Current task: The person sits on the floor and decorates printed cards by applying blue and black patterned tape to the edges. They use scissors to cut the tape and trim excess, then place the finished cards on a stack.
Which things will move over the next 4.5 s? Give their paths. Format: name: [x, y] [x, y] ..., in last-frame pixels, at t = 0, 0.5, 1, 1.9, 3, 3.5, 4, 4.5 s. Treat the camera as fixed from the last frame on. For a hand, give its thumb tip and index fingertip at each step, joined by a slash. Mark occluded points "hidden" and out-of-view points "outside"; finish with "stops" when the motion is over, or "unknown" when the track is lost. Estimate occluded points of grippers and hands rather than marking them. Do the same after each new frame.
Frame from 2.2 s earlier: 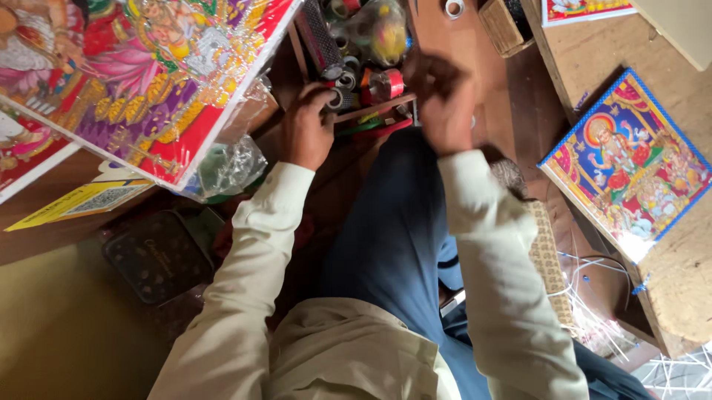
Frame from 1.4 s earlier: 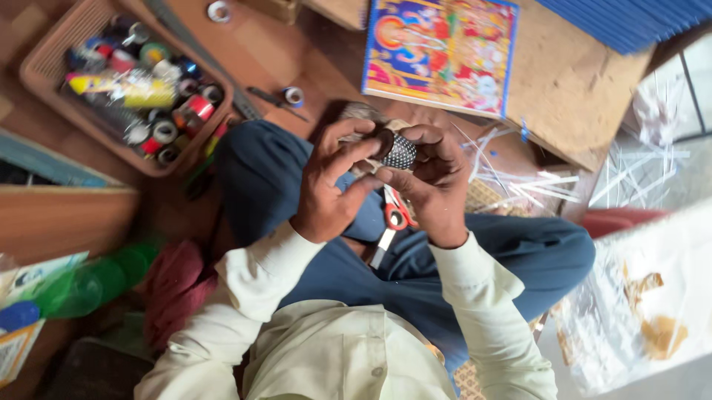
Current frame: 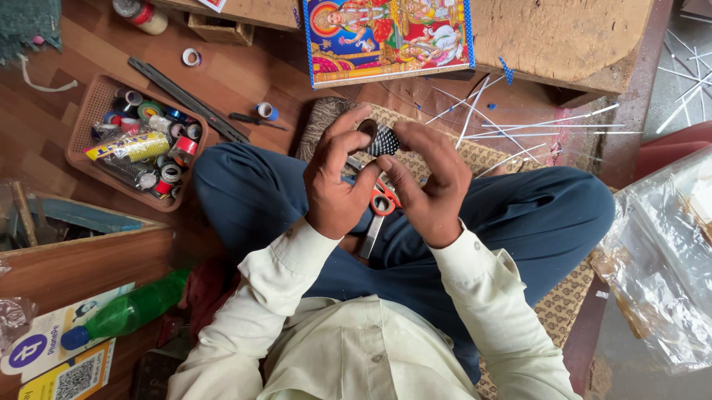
black polka-dot tape roll: [378, 139] [376, 149] [378, 147] [385, 147] [397, 161] [394, 157] stops
left hand: [380, 159]/[366, 136] [368, 155]/[369, 155] [370, 154]/[373, 152] [381, 164]/[378, 150] [394, 174]/[402, 133] [384, 173]/[391, 133] [382, 171]/[396, 129] [386, 170]/[399, 130]
right hand: [384, 161]/[402, 132] [388, 166]/[399, 163] [388, 166]/[399, 163] [383, 169]/[409, 148] [405, 154]/[406, 129] [416, 153]/[408, 131] [409, 174]/[409, 169] [413, 175]/[413, 170]

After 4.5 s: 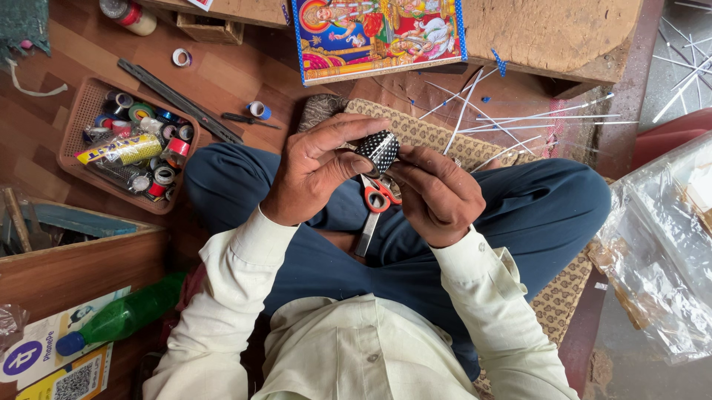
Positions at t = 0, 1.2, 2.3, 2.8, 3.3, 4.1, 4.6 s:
right hand: [400, 169]/[400, 163] [406, 152]/[412, 143] [412, 158]/[421, 139] [401, 164]/[410, 163] [409, 173]/[409, 166] stops

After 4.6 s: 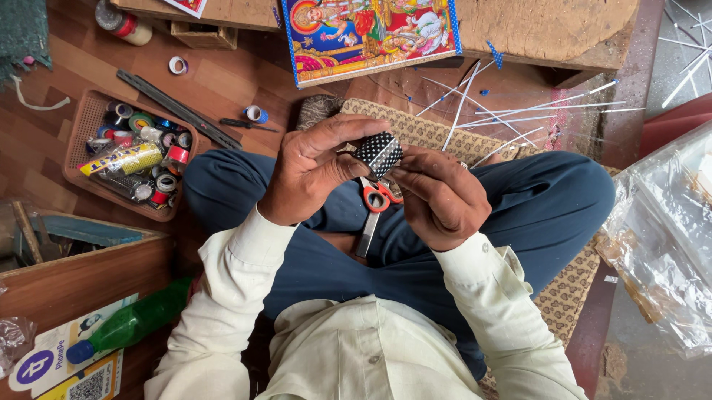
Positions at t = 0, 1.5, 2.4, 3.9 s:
left hand: [369, 170]/[381, 128] [362, 166]/[377, 128] [372, 169]/[381, 135] [360, 146]/[371, 124]
right hand: [404, 174]/[400, 171] [396, 157]/[399, 147] [401, 162]/[405, 155] [394, 146]/[398, 140]

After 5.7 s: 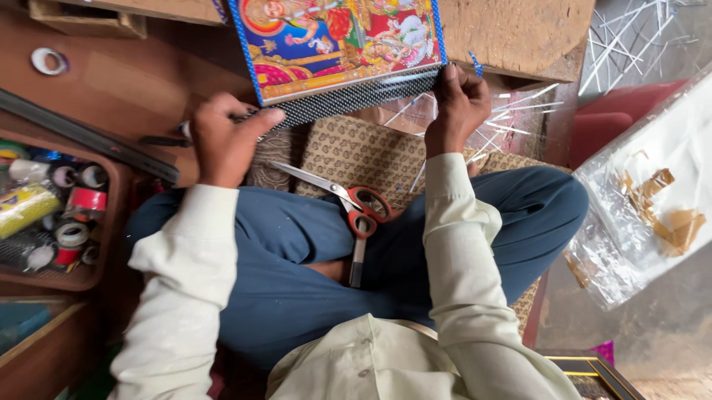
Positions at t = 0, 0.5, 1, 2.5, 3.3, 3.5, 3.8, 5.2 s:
black polka-dot tape roll: [244, 122] [248, 121] [247, 119] [253, 120] [245, 125] [247, 127] [251, 128] [263, 125]
left hand: [275, 116]/[246, 121] [264, 112]/[259, 106] [268, 112]/[260, 107] [269, 102]/[265, 103] [263, 99]/[259, 97] [265, 100]/[258, 97] [267, 101]/[263, 101] [280, 94]/[279, 97]
right hand: [454, 69]/[453, 80] [451, 65]/[452, 78] [451, 65]/[453, 77] [455, 62]/[454, 59] [449, 29]/[445, 40] [452, 28]/[446, 42] [372, 61]/[405, 74] [345, 233]/[346, 208]

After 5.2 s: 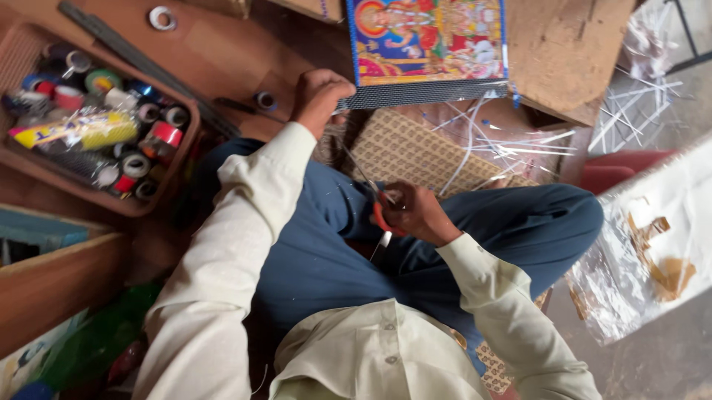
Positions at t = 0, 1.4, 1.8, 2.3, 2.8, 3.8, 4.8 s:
black polka-dot tape roll: [339, 102] [320, 60] [309, 24] outside outside stops
deity picture card with blue border: [428, 33] [428, 33] [428, 33] [446, 30] [551, 86] [495, 179] [442, 200]
orange-handled scissors: [376, 193] [375, 163] [369, 150] [416, 208] stops
left hand: [351, 85]/[349, 89] [323, 53]/[322, 43] outside outside [430, 71]/[407, 9] [383, 95]/[380, 105] [389, 117]/[385, 130]
right hand: [380, 218]/[383, 197] [373, 191]/[381, 165] [383, 138]/[384, 125] [386, 97]/[387, 95] [552, 157]/[583, 134] [569, 150]/[563, 167] [475, 147]/[489, 151]

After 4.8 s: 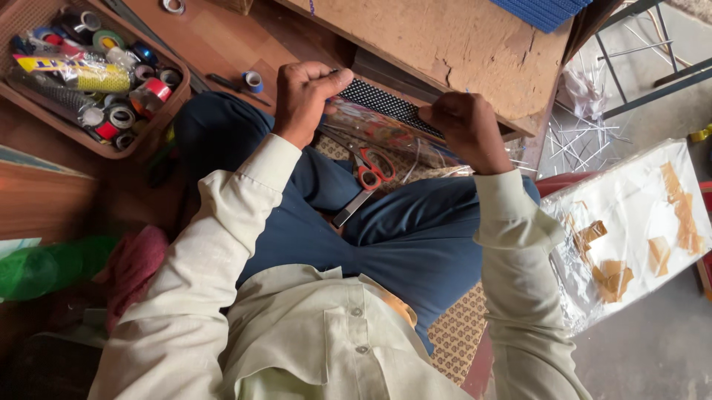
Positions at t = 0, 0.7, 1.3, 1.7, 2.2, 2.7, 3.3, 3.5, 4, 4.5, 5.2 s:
deity picture card with blue border: [380, 124] [398, 128] [410, 126] [413, 122] [410, 112] [416, 108] [401, 116] [397, 119] stops
left hand: [347, 72]/[344, 88] [362, 76]/[352, 64] [407, 111]/[416, 107] [407, 101]/[409, 92] [364, 57]/[357, 38] [365, 16]/[365, 13] outside/[361, 4] outside/[348, 8] [356, 0]/[347, 17] outside/[340, 19] outside
right hand: [420, 110]/[434, 119] [422, 105]/[427, 115] [436, 97]/[440, 100] [435, 119]/[438, 105] [485, 112]/[495, 107] [500, 110]/[486, 116] [492, 116]/[477, 112] [490, 113]/[473, 111] [505, 115]/[482, 118] [502, 113]/[483, 109] [497, 117]/[473, 113]

